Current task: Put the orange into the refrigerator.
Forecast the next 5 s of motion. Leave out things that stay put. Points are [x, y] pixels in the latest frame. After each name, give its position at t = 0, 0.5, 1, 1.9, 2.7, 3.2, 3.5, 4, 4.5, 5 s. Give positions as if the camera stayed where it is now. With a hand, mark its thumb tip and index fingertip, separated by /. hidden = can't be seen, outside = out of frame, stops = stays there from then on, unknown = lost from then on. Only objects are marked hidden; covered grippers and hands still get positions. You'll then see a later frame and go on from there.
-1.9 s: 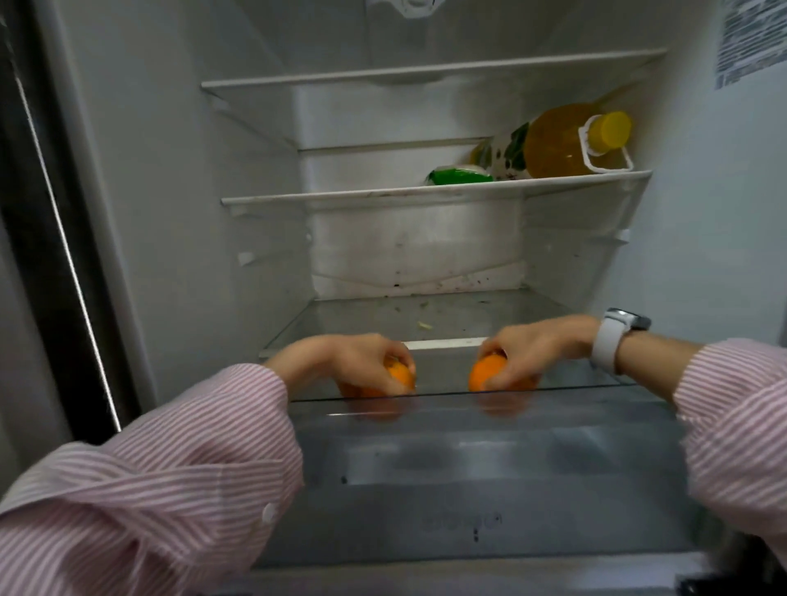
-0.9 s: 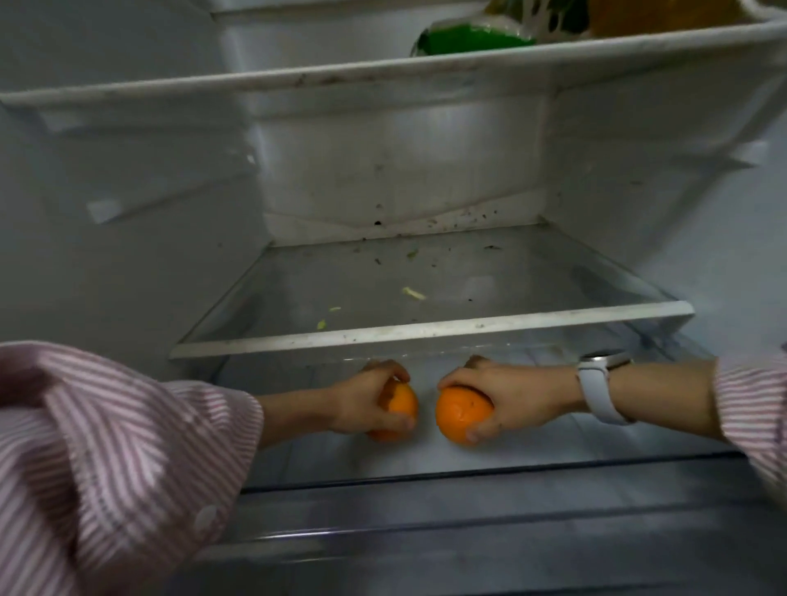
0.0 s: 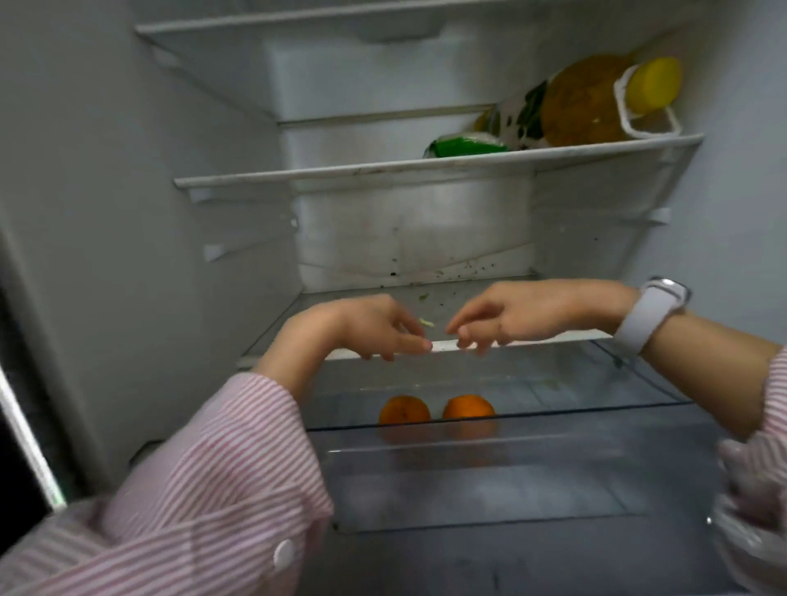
left hand: [431, 343]/[427, 342] [411, 478]/[393, 407] unknown
right hand: [451, 331]/[435, 332] [556, 430]/[510, 388] unknown

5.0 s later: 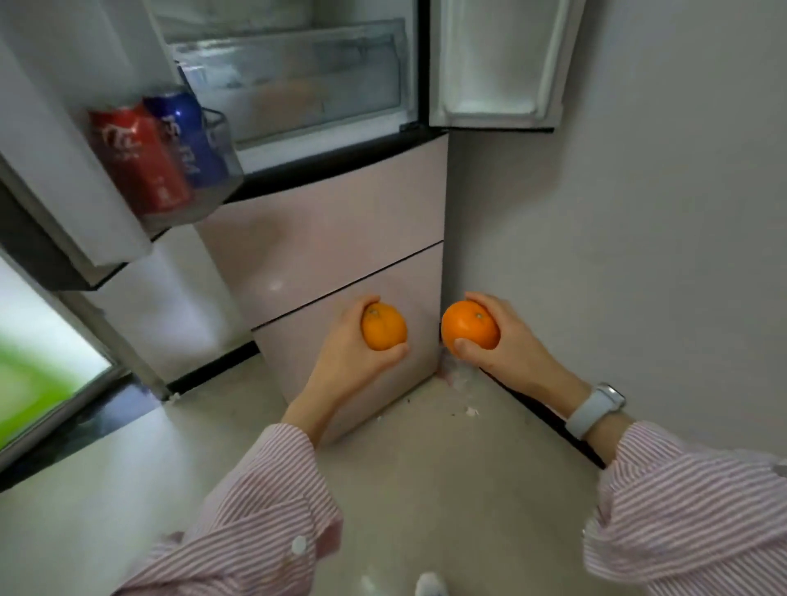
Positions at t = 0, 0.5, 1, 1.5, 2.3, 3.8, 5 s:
yellowish orange: [384, 327] [363, 31] outside [309, 48] [328, 73] hidden hidden
deep-colored orange: [470, 328] [434, 64] outside [335, 56] [355, 83] hidden hidden
left hand: [407, 345]/[380, 292] [381, 60]/[356, 11] outside [315, 66]/[314, 50] [343, 87]/[329, 75] [287, 405]/[251, 411] unknown
right hand: [451, 342]/[461, 291] [421, 73]/[427, 30] outside [333, 61]/[327, 56] [354, 84]/[343, 81] [309, 341]/[287, 347] unknown

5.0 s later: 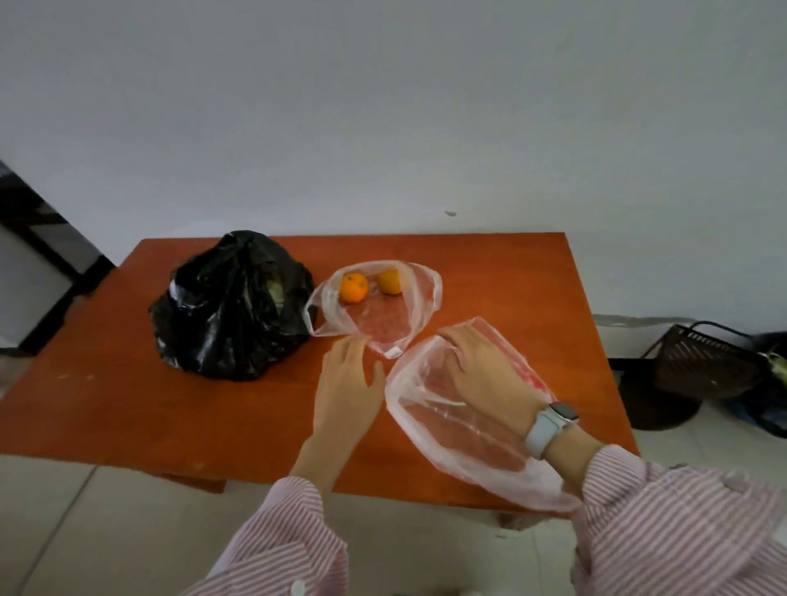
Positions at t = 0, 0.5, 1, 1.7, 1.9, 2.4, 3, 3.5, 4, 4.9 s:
small bright orange: [353, 288] [353, 288] [354, 283] [405, 274] [531, 379] hidden hidden hidden hidden hidden
dull brownish orange: [390, 281] [390, 281] [389, 279] [468, 301] [602, 461] hidden hidden hidden hidden hidden
left hand: [376, 361]/[366, 333] [361, 278]/[358, 264] [367, 292]/[354, 267] [425, 295]/[415, 256] [552, 413]/[555, 355] unknown
right hand: [450, 348]/[436, 329] [384, 281]/[377, 260] [379, 287]/[395, 262] [443, 310]/[478, 275] [556, 451]/[632, 428] unknown

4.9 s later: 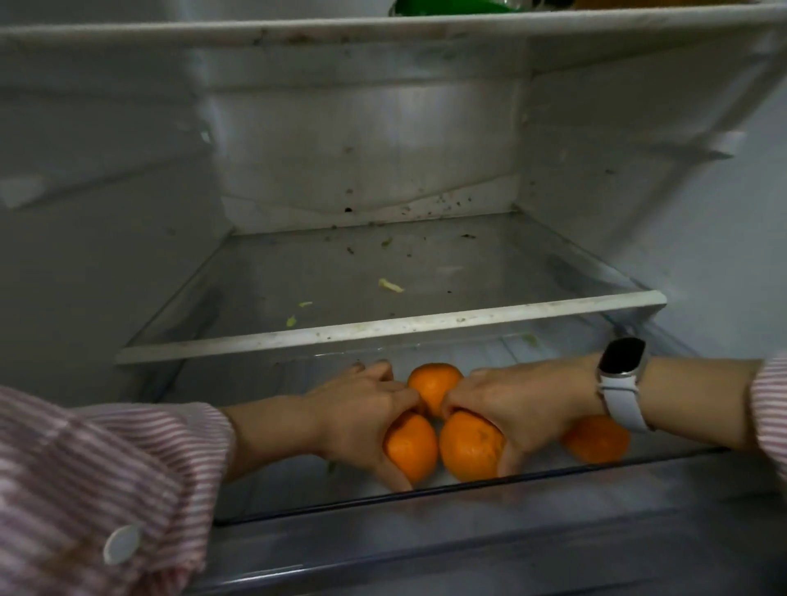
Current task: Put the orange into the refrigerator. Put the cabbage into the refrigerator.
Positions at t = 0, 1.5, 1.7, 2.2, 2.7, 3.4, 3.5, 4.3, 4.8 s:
small bright orange: [407, 447] [444, 591] [444, 591] [444, 591] hidden hidden hidden hidden hidden
dull brownish orange: [473, 445] outside outside outside hidden hidden hidden hidden hidden
clear plastic fridge drawer: [467, 547] [494, 542] [467, 481] [425, 426] [425, 426] hidden hidden hidden hidden
left hand: [416, 480]/[427, 410] outside/[297, 572] outside/[311, 491] [357, 534]/[308, 455] outside unknown
right hand: [487, 475]/[443, 419] outside/[460, 529] [490, 555]/[451, 465] [458, 507]/[440, 431] outside unknown

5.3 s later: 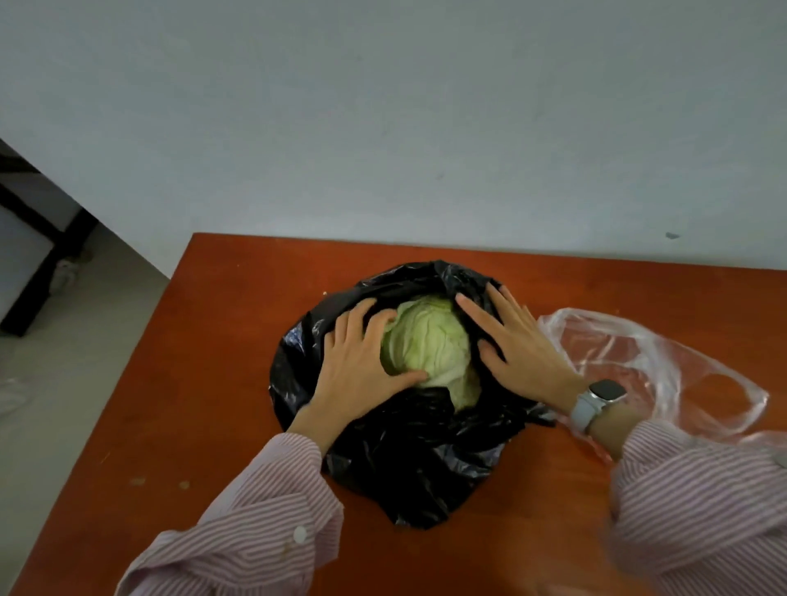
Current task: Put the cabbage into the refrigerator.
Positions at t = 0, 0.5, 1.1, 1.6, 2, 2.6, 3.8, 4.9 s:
green cabbage: [428, 350] [428, 350] [428, 350] [428, 350] [428, 350] [428, 350] [438, 351] [478, 297]
left hand: [427, 373]/[393, 318] [393, 308]/[385, 307] [410, 323]/[392, 279] [405, 288]/[400, 265] [401, 284]/[400, 270] [421, 343]/[390, 293] [423, 327]/[391, 287] [489, 275]/[432, 191]
right hand: [478, 339]/[462, 289] [512, 350]/[485, 328] [477, 299]/[460, 280] [473, 304]/[460, 292] [496, 287]/[490, 280] [472, 304]/[471, 266] [477, 310]/[475, 291] [506, 219]/[523, 182]

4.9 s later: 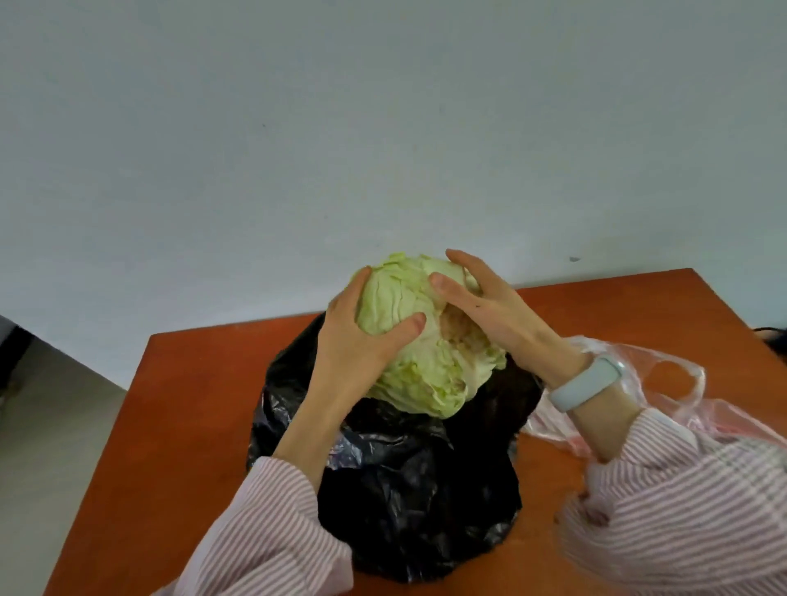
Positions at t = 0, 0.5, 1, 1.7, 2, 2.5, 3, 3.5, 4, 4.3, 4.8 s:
green cabbage: [424, 334] [520, 375] outside hidden hidden hidden hidden hidden hidden hidden hidden
left hand: [428, 315]/[372, 259] [552, 385]/[464, 250] unknown
right hand: [431, 271]/[439, 242] [562, 336]/[567, 239] unknown

